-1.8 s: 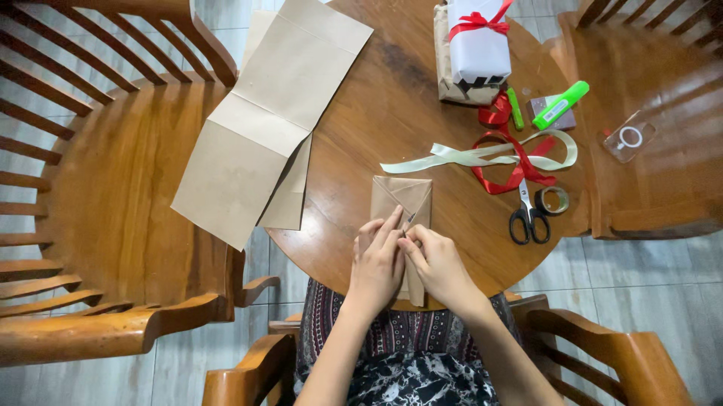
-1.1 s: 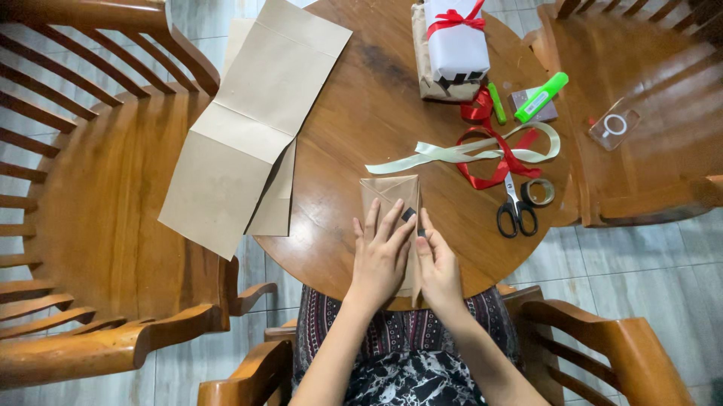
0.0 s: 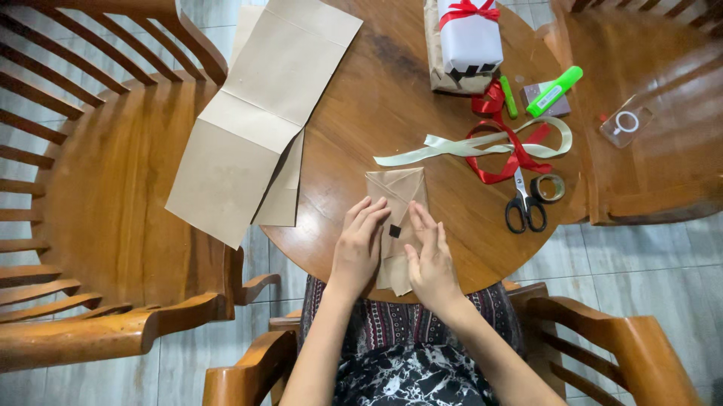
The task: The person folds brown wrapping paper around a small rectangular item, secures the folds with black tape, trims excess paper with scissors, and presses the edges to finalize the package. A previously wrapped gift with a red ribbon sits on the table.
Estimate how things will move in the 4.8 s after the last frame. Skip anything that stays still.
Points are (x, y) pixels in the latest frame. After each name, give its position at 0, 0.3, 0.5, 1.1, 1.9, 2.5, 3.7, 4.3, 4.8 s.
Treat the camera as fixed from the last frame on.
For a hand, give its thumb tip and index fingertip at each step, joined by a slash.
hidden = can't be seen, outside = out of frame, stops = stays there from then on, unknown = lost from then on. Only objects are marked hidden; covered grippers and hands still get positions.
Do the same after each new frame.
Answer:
small brown paper package: (395, 227) (397, 226) (397, 225) (395, 227) (397, 227) (396, 228) (416, 231) (425, 232) (415, 258)
left hand: (379, 226)/(386, 209) (379, 226)/(379, 217) (379, 227)/(382, 219) (381, 231)/(384, 215) (390, 230)/(375, 227) (392, 231)/(363, 213) (381, 231)/(397, 213) (413, 250)/(410, 225) (402, 237)/(406, 227)
right hand: (409, 247)/(416, 207) (404, 249)/(415, 205) (398, 248)/(414, 203) (406, 240)/(417, 196) (404, 241)/(420, 197) (401, 242)/(438, 191) (446, 244)/(443, 224) (445, 239)/(445, 224) (444, 233)/(439, 226)

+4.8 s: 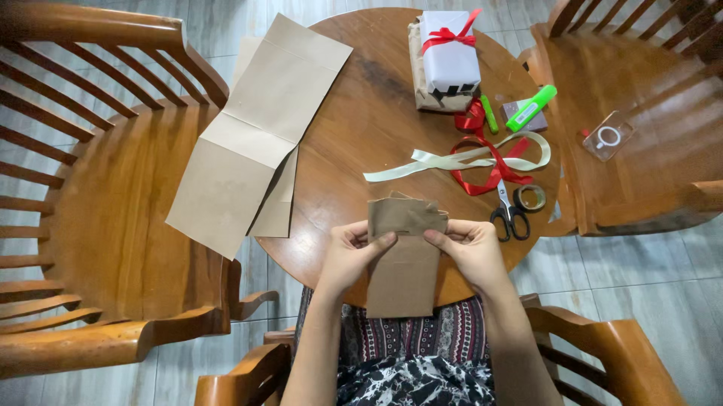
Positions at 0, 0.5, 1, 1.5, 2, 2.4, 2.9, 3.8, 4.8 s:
small brown paper package: (403, 259) (408, 269) (406, 270) (409, 249) (408, 207) (387, 212) (394, 206) (334, 202) (352, 208)
black-handled scissors: (506, 208) (506, 208) (506, 208) (506, 208) (506, 208) (506, 208) (493, 205) (433, 252) (407, 255)
left hand: (390, 239)/(394, 231) (387, 235)/(391, 222) (385, 237)/(394, 224) (409, 258)/(404, 237) (410, 277)/(404, 284) (396, 233)/(387, 219) (410, 225)/(396, 211) (366, 222)/(349, 205) (387, 230)/(372, 215)
right hand: (431, 236)/(427, 229) (433, 248)/(429, 236) (437, 266)/(435, 228) (428, 258)/(426, 241) (459, 208)/(458, 198) (457, 224)/(441, 218) (484, 227)/(502, 220) (413, 275)/(411, 265) (401, 274)/(402, 272)

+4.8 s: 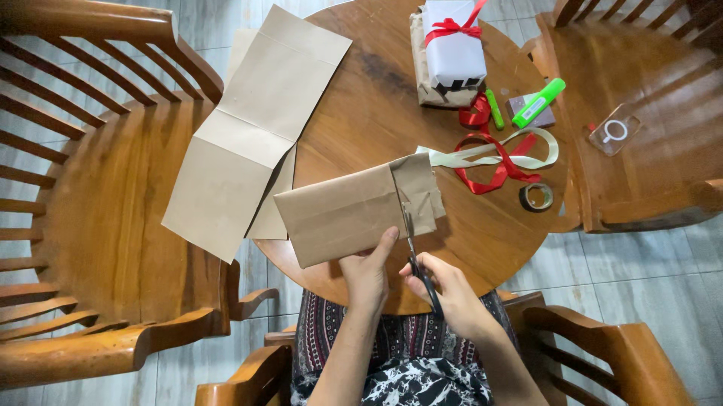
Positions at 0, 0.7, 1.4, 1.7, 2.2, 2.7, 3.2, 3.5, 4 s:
small brown paper package: (355, 210) (353, 209) (354, 211) (362, 219) (360, 218) (363, 223) (366, 223) (370, 227) (417, 213)
black-handled scissors: (413, 259) (409, 258) (410, 261) (414, 258) (414, 260) (414, 257) (416, 255) (420, 255) (450, 239)
left hand: (391, 232)/(375, 217) (387, 230)/(370, 214) (388, 233)/(372, 219) (395, 241)/(378, 225) (392, 238)/(373, 222) (381, 232)/(362, 216) (380, 232)/(360, 216) (386, 235)/(367, 219) (409, 306)/(412, 308)
right hand: (407, 278)/(407, 275) (405, 274)/(415, 288) (399, 277)/(412, 288) (401, 268)/(411, 282) (401, 271)/(418, 290) (401, 269)/(409, 282) (398, 266)/(407, 283) (404, 266)/(404, 276) (440, 252)/(443, 258)

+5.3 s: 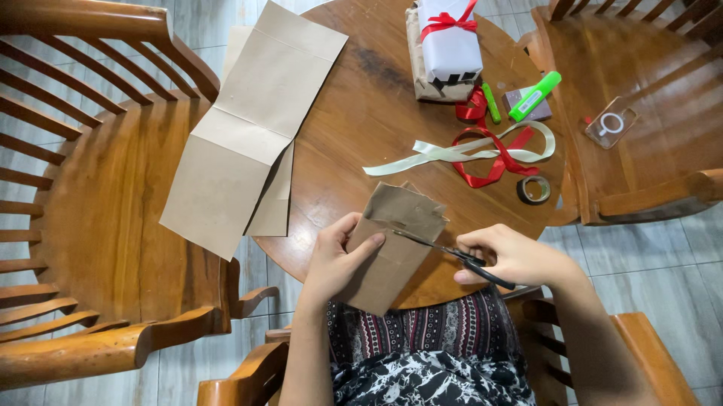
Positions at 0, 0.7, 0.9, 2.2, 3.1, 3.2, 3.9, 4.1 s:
small brown paper package: (387, 251) (382, 257) (388, 259) (378, 255) (381, 259) (383, 258) (381, 263) (374, 260)
black-handled scissors: (458, 255) (455, 267) (447, 265) (424, 247) (428, 254) (431, 251) (421, 228) (448, 226)
small brown paper scrap: hidden hidden hidden hidden hidden hidden (416, 200) (479, 203)
left hand: (379, 238)/(377, 228) (375, 239)/(375, 230) (380, 243)/(381, 232) (379, 237)/(379, 231) (387, 235)/(391, 234) (387, 232)/(393, 229) (393, 229)/(399, 227) (380, 227)/(384, 223)
right hand: (456, 279)/(489, 266) (454, 283)/(491, 278) (446, 288)/(479, 278) (422, 261)/(422, 245) (413, 255)/(408, 226) (416, 253)/(411, 228) (419, 238)/(428, 239) (443, 243)/(464, 248)

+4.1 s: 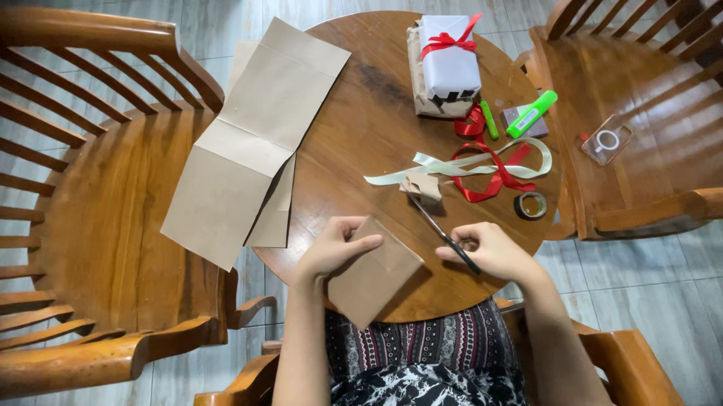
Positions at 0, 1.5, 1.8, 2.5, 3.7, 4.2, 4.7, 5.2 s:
small brown paper package: (373, 272) (414, 235) (398, 247) (397, 237) (398, 243) (402, 234) (387, 226) (374, 224)
black-handled scissors: (446, 238) (464, 210) stops
left hand: (379, 239)/(383, 235) (401, 245)/(400, 224) (391, 251)/(389, 231) (373, 240)/(377, 222) (392, 246)/(382, 220) (382, 240)/(374, 214) (376, 237)/(360, 209) (370, 234)/(350, 209)
right hand: (441, 254)/(462, 260) (425, 254)/(431, 211) (412, 250)/(406, 232) (421, 265)/(411, 260) (420, 250)/(425, 214) (418, 240)/(442, 198) (394, 253)/(392, 241) (386, 272)/(390, 262)

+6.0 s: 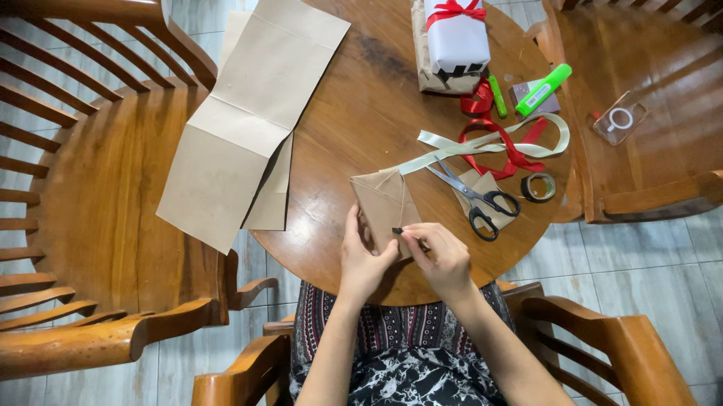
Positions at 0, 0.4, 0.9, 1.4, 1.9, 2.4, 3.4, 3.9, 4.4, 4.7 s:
small brown paper package: (386, 212) (385, 213) (391, 212) (396, 240) (397, 247) (400, 251) (392, 246) (389, 247) stops
left hand: (394, 241)/(362, 201) (387, 234)/(372, 210) (393, 229)/(365, 208) (360, 219)/(315, 192) (381, 230)/(375, 219) (380, 230)/(387, 218) (383, 238)/(392, 228) (399, 259)/(393, 236) (393, 256)/(393, 252) (384, 252)/(389, 252)
right hand: (407, 234)/(411, 232) (414, 234)/(425, 217) (444, 223)/(429, 223) (418, 228)/(409, 213) (421, 239)/(403, 214) (415, 234)/(400, 220) (419, 249)/(412, 218) (415, 251)/(408, 233) (413, 260)/(411, 243) (401, 285)/(404, 253)

